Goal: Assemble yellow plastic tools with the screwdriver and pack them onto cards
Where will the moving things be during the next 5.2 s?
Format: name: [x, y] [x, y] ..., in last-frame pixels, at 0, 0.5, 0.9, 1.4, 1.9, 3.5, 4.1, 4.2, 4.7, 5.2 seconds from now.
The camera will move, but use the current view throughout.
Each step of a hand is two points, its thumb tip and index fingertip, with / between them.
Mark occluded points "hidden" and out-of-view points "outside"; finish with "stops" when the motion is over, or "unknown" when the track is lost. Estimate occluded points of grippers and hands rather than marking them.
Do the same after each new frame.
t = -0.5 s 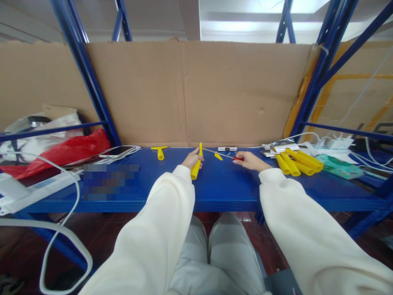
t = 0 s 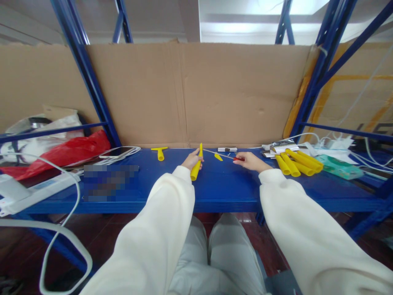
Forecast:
left hand: [202, 158]/[199, 148] [202, 158]/[199, 148] [202, 158]/[199, 148] [202, 158]/[199, 148] [203, 158]/[199, 148] [205, 155]/[198, 149] [202, 160]/[200, 155] [202, 159]/[200, 155] [199, 157]/[199, 152] [199, 156]/[201, 152]
right hand: [232, 161]/[238, 162] [232, 161]/[238, 161] [232, 160]/[238, 163] [233, 161]/[238, 161] [233, 159]/[237, 163] [233, 165]/[234, 162] [241, 163]/[241, 164] [243, 162]/[242, 164] [237, 153]/[237, 153] [227, 148]/[234, 147]

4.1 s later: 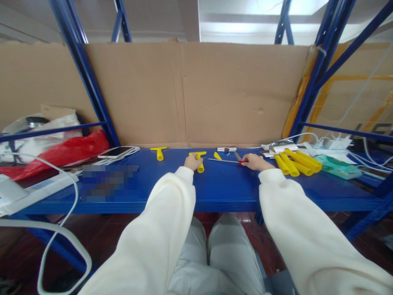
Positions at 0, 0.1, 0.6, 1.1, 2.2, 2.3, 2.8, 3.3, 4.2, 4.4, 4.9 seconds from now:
yellow plastic scraper: [200, 162] [200, 162] [200, 162] [199, 161] [198, 159] [196, 158] [189, 152] [197, 155] [214, 162] stops
black and white packaging card: [227, 149] [227, 149] [227, 149] [225, 149] [215, 143] [210, 146] [209, 147] [205, 150] [207, 148] [208, 146] [207, 144]
right hand: [241, 163]/[240, 164] [242, 162]/[241, 164] [236, 153]/[237, 153] [227, 148]/[234, 147] [216, 145]/[222, 146] [214, 147]/[220, 148] [215, 145]/[222, 151] [211, 150]/[217, 154] [214, 148]/[218, 151] [216, 147]/[219, 150] [218, 149]/[218, 149]

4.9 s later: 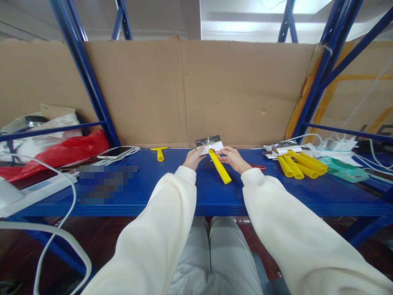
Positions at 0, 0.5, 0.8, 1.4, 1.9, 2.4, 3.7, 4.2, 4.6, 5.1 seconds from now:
yellow plastic scraper: [217, 164] [217, 165] [220, 169] [233, 163] [302, 160] [302, 158] [299, 161] stops
black and white packaging card: [209, 145] [204, 150] [206, 153] [217, 148] [291, 138] [285, 146] stops
yellow plastic scraper: [160, 154] [160, 154] [160, 154] [160, 154] [160, 154] [160, 154] [163, 153] [187, 157] [190, 160] [195, 165]
left hand: [205, 145]/[206, 146] [202, 151]/[196, 145] [202, 154]/[201, 147] [207, 148]/[204, 145] [206, 153]/[204, 150] [206, 153]/[206, 152] [173, 156]/[171, 156] [182, 155]/[180, 154] [191, 162]/[192, 155] [202, 163]/[202, 158]
right hand: [220, 150]/[220, 150] [212, 156]/[219, 150] [212, 163]/[211, 156] [224, 159]/[217, 153] [288, 149]/[286, 145] [284, 154]/[282, 152] [239, 156]/[235, 154] [240, 157]/[235, 155] stops

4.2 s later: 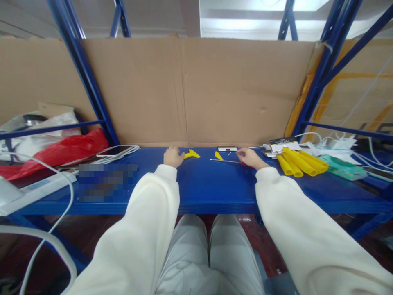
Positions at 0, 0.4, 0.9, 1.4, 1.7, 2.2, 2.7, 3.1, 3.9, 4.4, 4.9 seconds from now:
yellow plastic scraper: [186, 156] [189, 158] [194, 164] [193, 164] [193, 164] [194, 164] [196, 162] [196, 162] [198, 160] [201, 162] [206, 163]
metal scraper blade: [239, 156] [239, 156] [239, 156] [239, 156] [239, 157] [238, 156] [229, 152] [219, 148] [215, 152] [218, 154] [225, 160]
left hand: [182, 153]/[179, 153] [190, 161]/[192, 154] [201, 162]/[201, 157] [202, 162]/[202, 159] [202, 162]/[203, 159] [202, 163]/[203, 159] [204, 161]/[206, 156] [205, 160]/[206, 155] [206, 158]/[210, 150] [209, 159]/[217, 154] [215, 162]/[224, 157]
right hand: [239, 155]/[234, 154] [238, 156]/[234, 154] [238, 157]/[234, 156] [238, 159]/[236, 158] [241, 160]/[240, 158] [238, 159]/[243, 157] unknown

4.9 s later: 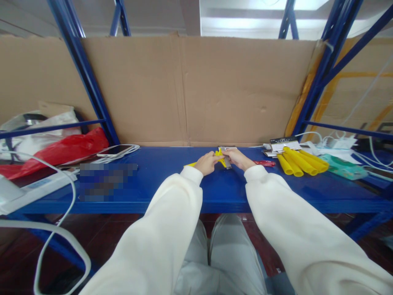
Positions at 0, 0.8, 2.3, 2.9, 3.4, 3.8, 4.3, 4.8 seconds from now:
yellow plastic scraper: [207, 162] [205, 161] [198, 164] [198, 164] [199, 164] [202, 164] stops
metal scraper blade: [226, 159] [223, 156] [213, 157] [213, 157] [215, 158] hidden hidden hidden
small yellow plastic clamp plate: hidden hidden [218, 151] [226, 148] [222, 152] [219, 158] stops
left hand: [216, 162]/[224, 157] [214, 160]/[221, 155] [207, 161]/[213, 156] [207, 161]/[213, 156] [209, 162]/[212, 151] [213, 163]/[214, 149] [213, 162]/[213, 147] [213, 162]/[217, 152]
right hand: [220, 152]/[222, 153] [221, 149]/[220, 152] [224, 152]/[222, 152] [223, 139]/[225, 143] [217, 145]/[222, 150] [213, 150]/[219, 155] [217, 150]/[218, 152] [217, 152]/[218, 151]

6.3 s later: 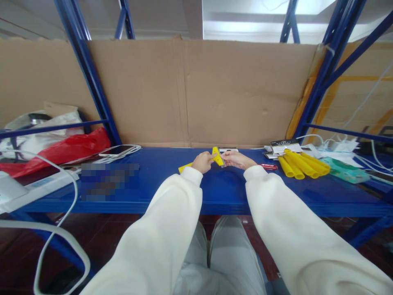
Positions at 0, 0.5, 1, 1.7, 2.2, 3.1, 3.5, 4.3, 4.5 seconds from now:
small metal screw: hidden hidden [231, 155] [231, 157] [221, 153] [220, 157] [220, 156] hidden hidden
left hand: [211, 161]/[217, 154] [212, 161]/[217, 156] [214, 163]/[218, 159] [214, 165]/[219, 161] [215, 165]/[220, 162] [215, 166]/[220, 164] [215, 165]/[220, 163] [213, 163]/[216, 153] [212, 164]/[215, 154]
right hand: [216, 157]/[220, 158] [224, 153]/[224, 154] [235, 158]/[229, 155] [231, 158]/[228, 159] [220, 153]/[220, 155] [221, 157]/[217, 159] [219, 155]/[218, 153] [216, 161]/[218, 160] [215, 161]/[217, 160]

